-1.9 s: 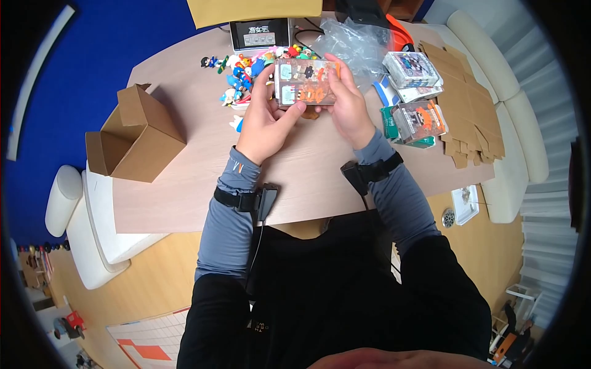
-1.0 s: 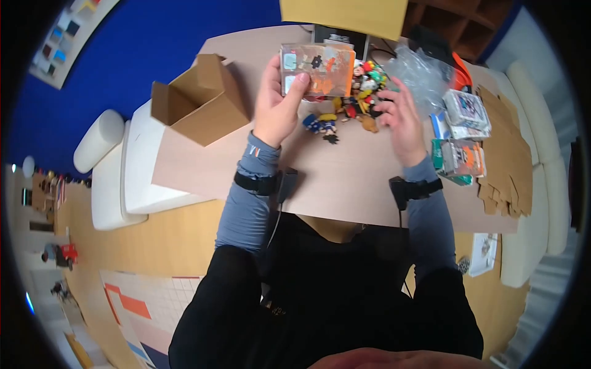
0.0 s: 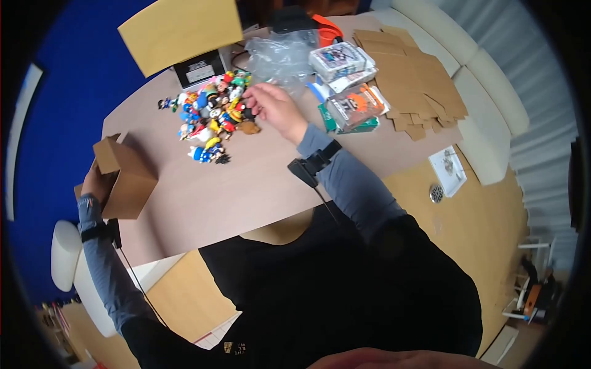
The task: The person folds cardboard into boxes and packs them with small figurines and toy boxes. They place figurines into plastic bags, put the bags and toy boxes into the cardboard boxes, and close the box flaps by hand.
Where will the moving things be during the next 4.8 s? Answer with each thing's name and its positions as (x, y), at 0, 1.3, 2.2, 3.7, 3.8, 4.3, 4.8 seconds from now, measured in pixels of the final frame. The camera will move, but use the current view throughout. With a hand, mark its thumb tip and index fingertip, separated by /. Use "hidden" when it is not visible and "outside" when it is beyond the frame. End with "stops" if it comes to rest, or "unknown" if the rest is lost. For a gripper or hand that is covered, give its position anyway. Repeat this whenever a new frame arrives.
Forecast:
small clear plastic bag: hidden (241, 92) (242, 106) (270, 79) (274, 77) (256, 101) (249, 106)
yellow figurine with round hat: (215, 126) (215, 126) (215, 126) (215, 126) (215, 126) (214, 130) (210, 112)
left hand: (116, 171)/(109, 154) (245, 120)/(240, 113) (246, 133)/(245, 116) (211, 116)/(209, 115) (215, 122)/(210, 118) (224, 133)/(218, 121) (206, 109)/(213, 107)
right hand: (255, 90)/(245, 95) (250, 101)/(257, 81) (239, 114)/(244, 115) (280, 82)/(284, 88) (283, 82)/(286, 89) (254, 97)/(258, 102) (250, 99)/(253, 105)

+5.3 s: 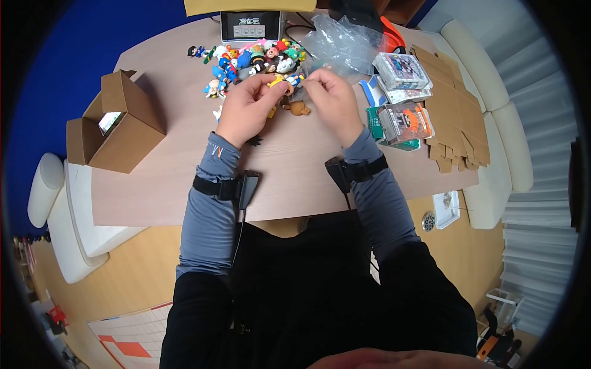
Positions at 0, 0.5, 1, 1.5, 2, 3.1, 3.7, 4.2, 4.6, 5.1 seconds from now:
small clear plastic bag: (306, 83) (300, 95) (294, 92) (300, 92) (312, 97) (305, 100) (300, 105) (298, 106) (292, 94) (295, 95)
yellow figurine with round hat: (278, 83) (290, 86) (292, 91) (304, 102) (315, 106) (307, 111) (303, 116) (300, 121) (293, 110) (294, 111)
red figurine with yellow straw hat: (272, 112) (272, 112) (272, 112) (272, 112) (267, 110) (295, 94) (300, 94) (297, 98) (289, 101) (294, 100)
left hand: (279, 85)/(279, 87) (288, 95)/(288, 85) (281, 96)/(282, 79) (274, 84)/(275, 71) (272, 117)/(266, 99) (288, 97)/(292, 84) (290, 99)/(295, 83) (286, 101)/(290, 95) (280, 88)/(274, 86) (280, 87)/(275, 87)
right hand: (306, 82)/(306, 89) (298, 94)/(296, 100) (304, 85)/(301, 91) (319, 79)/(314, 85) (326, 73)/(322, 81) (309, 83)/(304, 89) (310, 82)/(306, 86) (304, 87)/(300, 85) (289, 90)/(293, 77) (307, 75)/(299, 79)

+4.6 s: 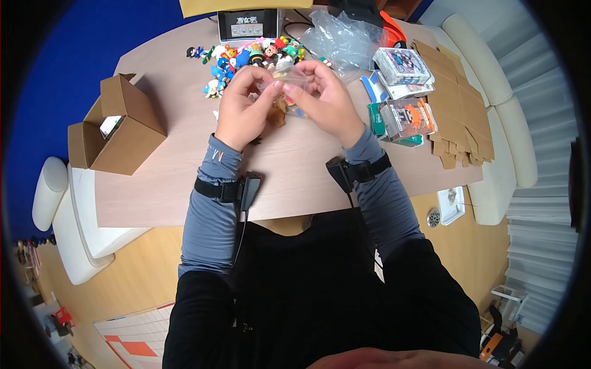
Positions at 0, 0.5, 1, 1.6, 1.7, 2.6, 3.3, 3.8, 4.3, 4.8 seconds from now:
clear toy box with orange cartoon character: (408, 118) (408, 118) (408, 118) (408, 118) (408, 118) (408, 118) (408, 118) (408, 118) (412, 117) (425, 115)
small clear plastic bag: (290, 92) (294, 93) (295, 98) (298, 104) (293, 106) (282, 92) (288, 86) (282, 80) (270, 75) (259, 72)
yellow figurine with round hat: (292, 108) (293, 109) (296, 114) (295, 117) (293, 122) (283, 99) (291, 96) (285, 96) (278, 89) (271, 86)
red figurine with yellow straw hat: (287, 99) (292, 98) (293, 105) (296, 112) (291, 113) (277, 93) (283, 83) (273, 82) (259, 81) (249, 80)
left hand: (278, 87)/(272, 85) (278, 85)/(273, 85) (276, 81)/(275, 71) (287, 91)/(287, 77) (280, 86)/(282, 74) (257, 81)/(269, 82) (283, 91)/(276, 73) (281, 86)/(278, 80) (272, 80)/(268, 77) (264, 73)/(262, 70)
right hand: (287, 88)/(291, 74) (305, 72)/(297, 77) (309, 73)/(299, 81) (299, 77)/(291, 90) (291, 83)/(283, 88) (290, 98)/(288, 80) (293, 87)/(297, 78) (305, 87)/(307, 71) (377, 116)/(389, 104) (418, 134)/(448, 111)

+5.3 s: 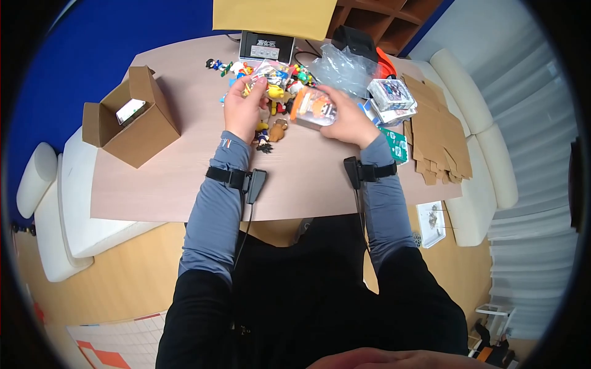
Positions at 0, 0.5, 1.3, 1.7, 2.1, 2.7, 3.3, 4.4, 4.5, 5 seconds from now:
clear toy box with orange cartoon character: (314, 108) (315, 98) (318, 102) (318, 101) (317, 98) (310, 96) (307, 92) stops
small clear plastic bag: (264, 79) (274, 85) (292, 98) hidden hidden hidden hidden hidden hidden hidden
yellow figurine with round hat: (274, 90) (283, 94) (292, 108) hidden hidden hidden hidden hidden hidden hidden
red figurine with yellow straw hat: (253, 87) (263, 88) (292, 92) hidden hidden hidden hidden hidden hidden hidden
left hand: (264, 79)/(263, 78) (275, 82)/(272, 80) (286, 92)/(283, 84) (288, 96)/(292, 90) (293, 99)/(295, 81) (282, 86)/(282, 81) (297, 99)/(281, 76) (278, 84)/(277, 75) (279, 84)/(278, 76) (288, 91)/(286, 78)
right hand: (326, 128)/(321, 88) (322, 118)/(321, 81) (325, 117)/(321, 84) (323, 118)/(320, 84) (323, 118)/(321, 81) (316, 118)/(319, 80) (308, 118)/(319, 77) (311, 110)/(324, 76) stops

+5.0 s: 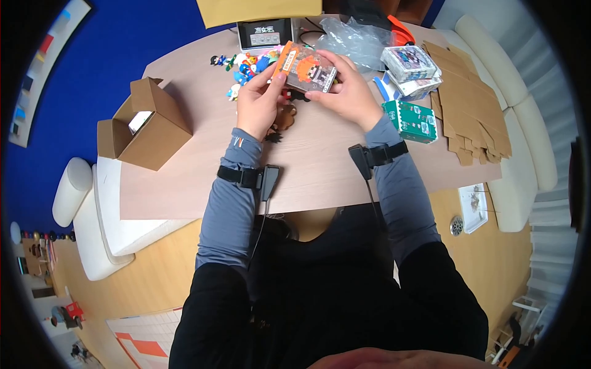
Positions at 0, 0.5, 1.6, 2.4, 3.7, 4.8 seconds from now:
clear toy box with orange cartoon character: (307, 69) (282, 76) (119, 123) (139, 118) stops
small clear plastic bag: hidden hidden hidden hidden (346, 44) (306, 86)
left hand: (283, 75)/(281, 62) (260, 70)/(259, 50) (106, 118)/(105, 105) (142, 122)/(138, 111) (293, 77)/(295, 79) (293, 81)/(288, 78)
right hand: (313, 94)/(317, 53) (320, 76)/(314, 66) (328, 70)/(324, 68) (327, 71)/(324, 68) (357, 58)/(350, 55) (330, 69)/(327, 78)

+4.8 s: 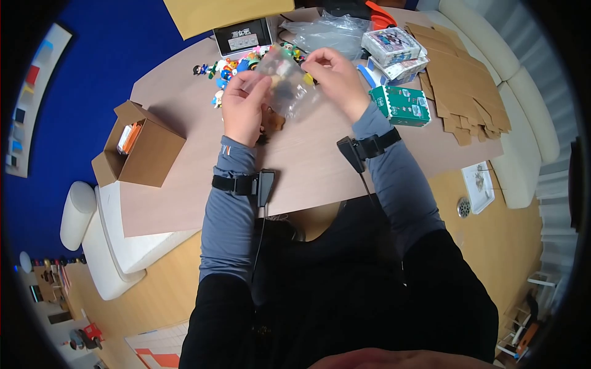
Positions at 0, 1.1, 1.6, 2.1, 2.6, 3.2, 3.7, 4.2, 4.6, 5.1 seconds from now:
small clear plastic bag: (284, 83) (291, 90) (287, 91) (282, 86) (319, 59) (304, 70) (292, 80) (298, 94) stops
brown bear figurine: (272, 120) (272, 120) (272, 120) (272, 120) (272, 120) (274, 115) (278, 81) (286, 94) stops
left hand: (271, 80)/(266, 78) (282, 86)/(281, 88) (283, 86)/(284, 90) (268, 77)/(275, 84) (275, 92)/(265, 99) (280, 114)/(276, 99) (261, 75)/(259, 69) (285, 91)/(284, 86) (286, 91)/(286, 89) (277, 89)/(282, 92)
right hand: (307, 63)/(306, 72) (289, 86)/(287, 89) (285, 96)/(286, 94) (291, 84)/(295, 88) (327, 57)/(329, 67) (304, 69)/(308, 76) (297, 79)/(301, 84) (292, 84)/(295, 88) stops

